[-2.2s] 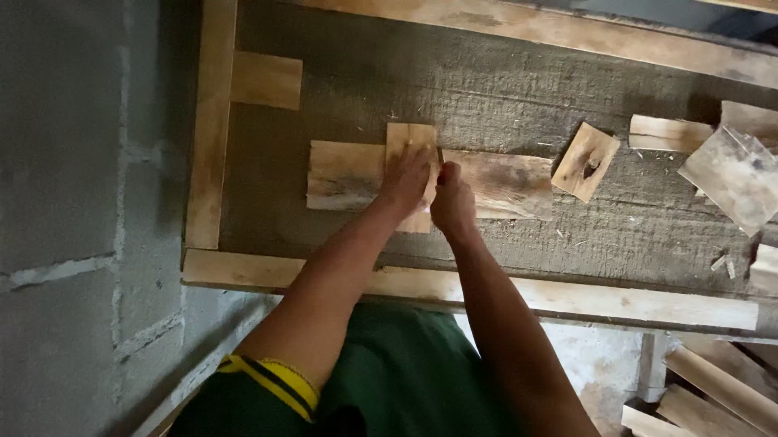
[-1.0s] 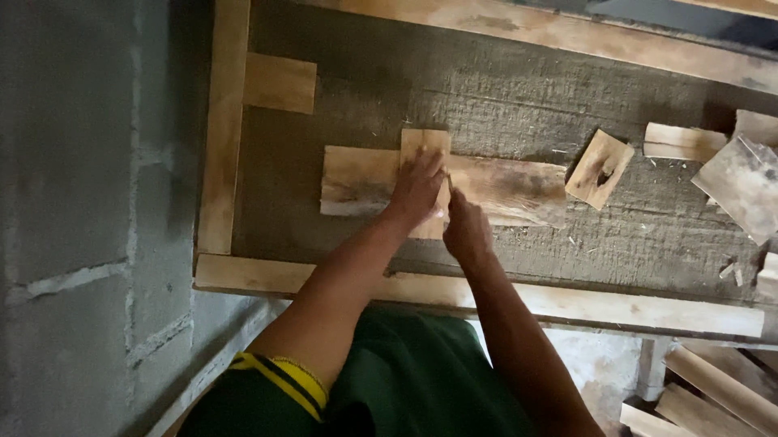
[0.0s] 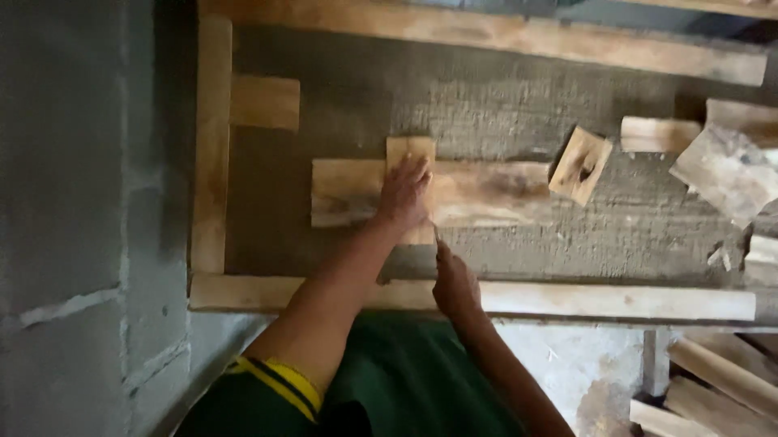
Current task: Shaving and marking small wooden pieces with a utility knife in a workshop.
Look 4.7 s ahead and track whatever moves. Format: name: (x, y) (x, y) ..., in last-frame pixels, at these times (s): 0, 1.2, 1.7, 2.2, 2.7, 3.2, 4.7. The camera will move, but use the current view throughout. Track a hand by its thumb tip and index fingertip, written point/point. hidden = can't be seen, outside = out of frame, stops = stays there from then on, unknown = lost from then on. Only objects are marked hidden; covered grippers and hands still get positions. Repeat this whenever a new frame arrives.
red utility knife: (439, 244) (437, 177) (438, 220) (442, 250) (441, 176) stops
right hand: (444, 271)/(438, 244) (442, 198)/(439, 180) (443, 241)/(439, 221) (449, 271)/(444, 248) (441, 192)/(442, 169) (442, 191)/(437, 175) (441, 189)/(439, 169)

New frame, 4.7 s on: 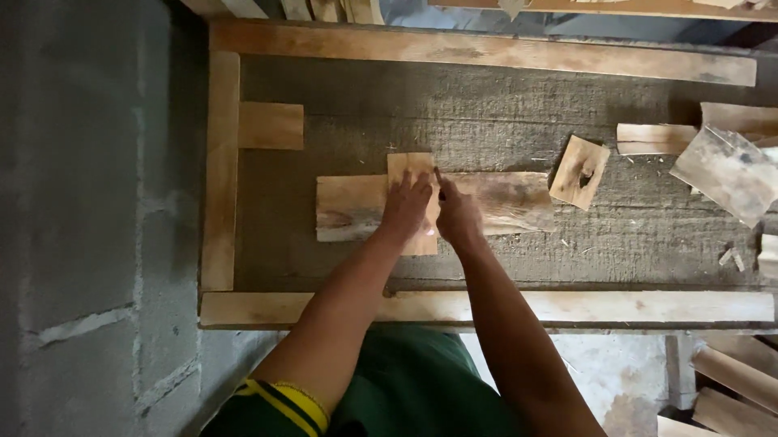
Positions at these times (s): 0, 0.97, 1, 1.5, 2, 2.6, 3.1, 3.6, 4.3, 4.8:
red utility knife: (441, 188) (446, 223) (449, 223) (440, 186) (441, 214) (447, 263) (442, 187) (438, 195) (456, 268) (570, 206)
right hand: (442, 202)/(439, 183) (455, 240)/(450, 224) (456, 241)/(451, 225) (442, 199)/(438, 182) (448, 235)/(442, 215) (455, 286)/(447, 264) (443, 202)/(443, 183) (443, 210)/(441, 194) (463, 278)/(463, 271) (545, 211)/(558, 213)

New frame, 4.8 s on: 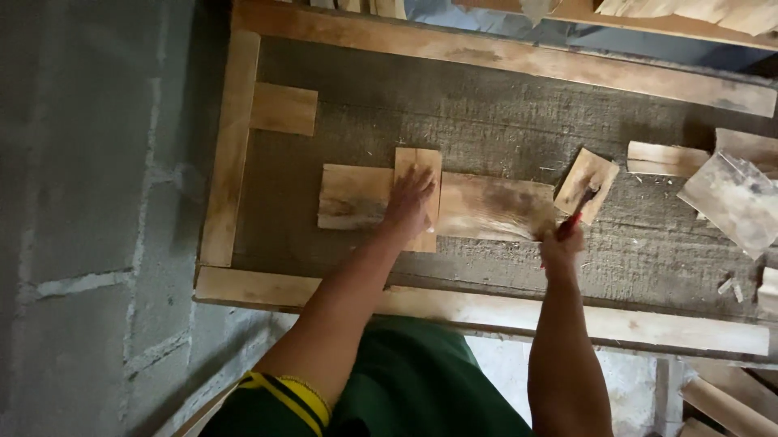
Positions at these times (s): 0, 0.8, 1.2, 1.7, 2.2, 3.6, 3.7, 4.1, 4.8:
red utility knife: (573, 220) (517, 240) (456, 230) (547, 233) (555, 242) (461, 231) (462, 231) (465, 232) (458, 215)
rectangular wooden template with small knot: (416, 200) (416, 200) (423, 199) (517, 187) (547, 190) (432, 189) stops
stained wood veneer sheet: (365, 199) (365, 199) (370, 209) (426, 199) (431, 205) (446, 194) stops
wide veneer offcut with dark stain: (498, 208) (567, 194) stops
left hand: (429, 229)/(435, 180) (341, 203)/(318, 194) (326, 216)/(320, 208) (394, 254)/(390, 248) (398, 248)/(387, 229) (407, 218)/(400, 211) stops
right hand: (547, 223)/(560, 225) (506, 239)/(504, 246) (441, 248)/(445, 240) (517, 248)/(519, 241) (522, 250)/(527, 246) (441, 243)/(443, 246) (439, 240)/(442, 246) (443, 240)/(445, 246) (437, 221)/(447, 227)

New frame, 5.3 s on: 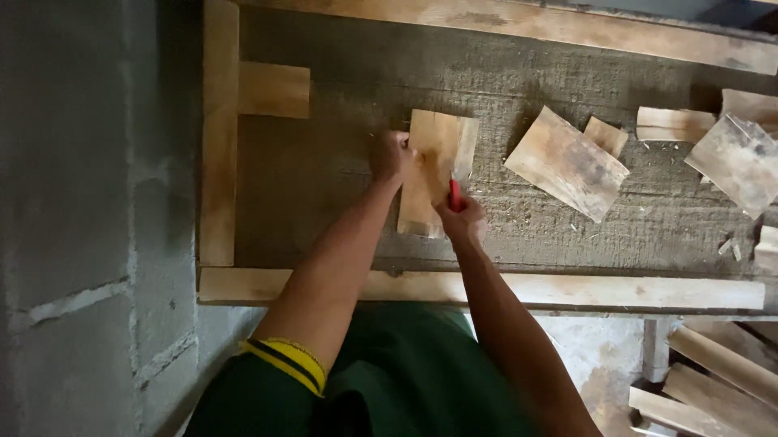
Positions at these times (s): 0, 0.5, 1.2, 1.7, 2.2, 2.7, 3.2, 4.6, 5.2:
red utility knife: (455, 192) (456, 192) (455, 194) (455, 193) (455, 193) (454, 193) (456, 193) (468, 156) (466, 148)
left hand: (415, 148)/(407, 137) (413, 148)/(407, 130) (408, 149)/(408, 131) (413, 152)/(407, 132) (414, 152)/(409, 128) (414, 148)/(409, 123) (429, 129)/(445, 107) (437, 214)/(438, 150) (442, 206)/(449, 168)
right hand: (436, 203)/(448, 204) (436, 201)/(447, 205) (437, 205)/(445, 208) (439, 208)/(448, 210) (436, 203)/(446, 206) (436, 207)/(448, 214) (436, 205)/(445, 209) (470, 184)/(472, 149) (469, 169)/(472, 139)

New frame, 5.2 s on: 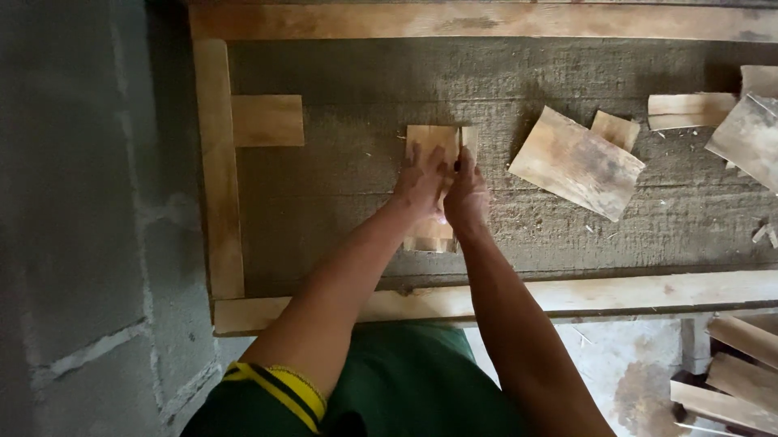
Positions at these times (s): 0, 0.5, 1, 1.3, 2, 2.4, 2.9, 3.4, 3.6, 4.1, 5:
red utility knife: (459, 155) (459, 155) (461, 156) (464, 164) (461, 189) (461, 203) (456, 230) (456, 246) (456, 245) (461, 255) (494, 267)
left hand: (441, 217)/(445, 177) (442, 220)/(448, 166) (443, 220)/(441, 164) (444, 223)/(443, 157) (445, 218)/(455, 157) (434, 200)/(452, 159) (444, 206)/(445, 159) (444, 220)/(459, 161) (438, 203)/(465, 173) (443, 225)/(465, 172) (442, 220)/(461, 161)
right hand: (464, 177)/(465, 146) (462, 176)/(464, 143) (463, 174)/(462, 145) (467, 180)/(465, 153) (464, 204)/(462, 180) (465, 224)/(466, 195) (457, 249)/(457, 222) (458, 268)/(458, 240) (458, 265)/(458, 237) (465, 276)/(462, 252) (488, 287)/(505, 265)

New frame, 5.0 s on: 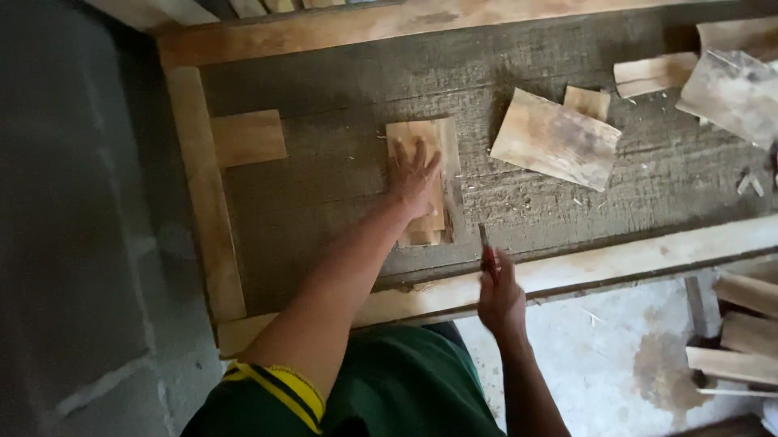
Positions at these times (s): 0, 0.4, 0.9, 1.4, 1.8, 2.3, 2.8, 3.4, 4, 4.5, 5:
red utility knife: (487, 254) (444, 154) (441, 149) (440, 146) (444, 189) (469, 202) (489, 193) (463, 215) (482, 187) (451, 190) (433, 157)
rectangular wooden template with small knot: (416, 176) (416, 176) (416, 176) (416, 176) (416, 176) (416, 176) (416, 176) (412, 176) (361, 184) (342, 217) (387, 197)
stained wood veneer sheet: (427, 182) (427, 182) (427, 182) (427, 182) (427, 182) (427, 182) (427, 182) (417, 236) (374, 190) (357, 214) (395, 196)
narrow pale veneer strip: hidden hidden hidden hidden (448, 176) (451, 179) (466, 163) (525, 151) stops
left hand: (431, 215)/(441, 154) (426, 214)/(421, 154) (428, 213)/(427, 153) (425, 185)/(420, 150) (428, 214)/(425, 151) (429, 212)/(425, 148) (415, 188)/(420, 147) (403, 160)/(405, 120) (305, 164)/(303, 157) (291, 227)/(290, 224) (339, 200)/(340, 200)
right hand: (485, 275)/(498, 251) (446, 170)/(448, 144) (444, 164)/(444, 136) (446, 165)/(441, 133) (452, 214)/(445, 180) (452, 211)/(491, 185) (479, 205)/(504, 177) (450, 233)/(457, 239) (464, 204)/(473, 200) (449, 202)/(455, 191) (436, 175)/(439, 165)

